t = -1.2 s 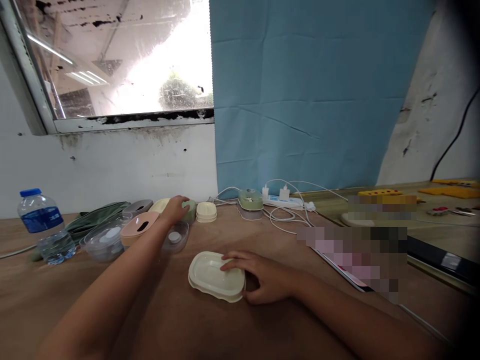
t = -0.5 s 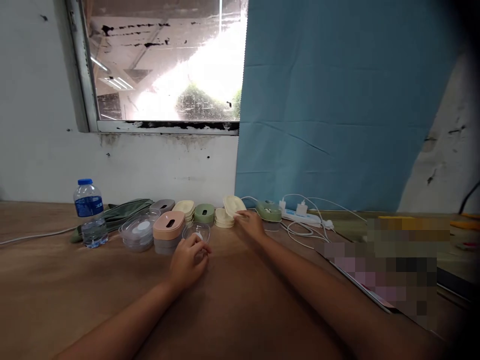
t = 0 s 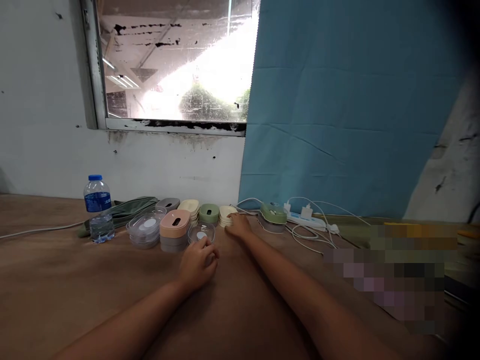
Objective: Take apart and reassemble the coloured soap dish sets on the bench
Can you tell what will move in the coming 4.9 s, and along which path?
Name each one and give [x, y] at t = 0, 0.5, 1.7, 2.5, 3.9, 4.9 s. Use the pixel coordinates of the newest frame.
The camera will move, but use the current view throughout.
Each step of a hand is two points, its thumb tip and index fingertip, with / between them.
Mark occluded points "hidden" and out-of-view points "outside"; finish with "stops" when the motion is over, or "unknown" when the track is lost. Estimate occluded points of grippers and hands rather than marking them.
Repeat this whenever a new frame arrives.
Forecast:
green soap dish with cream base: [273, 214] [272, 212] [254, 275] [261, 275] [258, 274] [263, 281]
clear soap dish lid: [273, 210] [271, 208] [255, 261] [275, 249] [205, 232] [210, 232]
left hand: [213, 258]/[218, 258] [212, 259]/[218, 259] [213, 261]/[220, 261] [240, 304]/[266, 311] [198, 245]/[207, 240] [238, 300]/[255, 284]
right hand: [228, 219]/[229, 214] [265, 212]/[277, 202] [275, 294]/[261, 255] [296, 245]/[284, 251] [283, 265]/[281, 263] [283, 308]/[270, 255]

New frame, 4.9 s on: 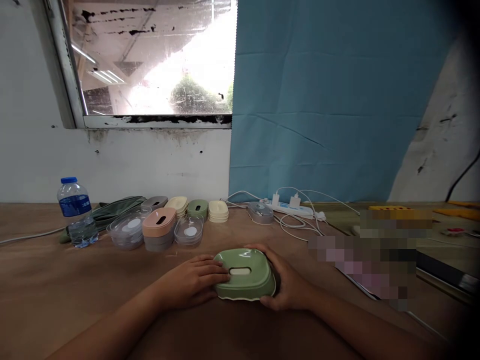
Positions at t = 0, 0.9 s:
left hand: [217, 296]/[234, 278] [216, 283]/[220, 268]
right hand: [262, 299]/[250, 248] [272, 271]/[263, 237]

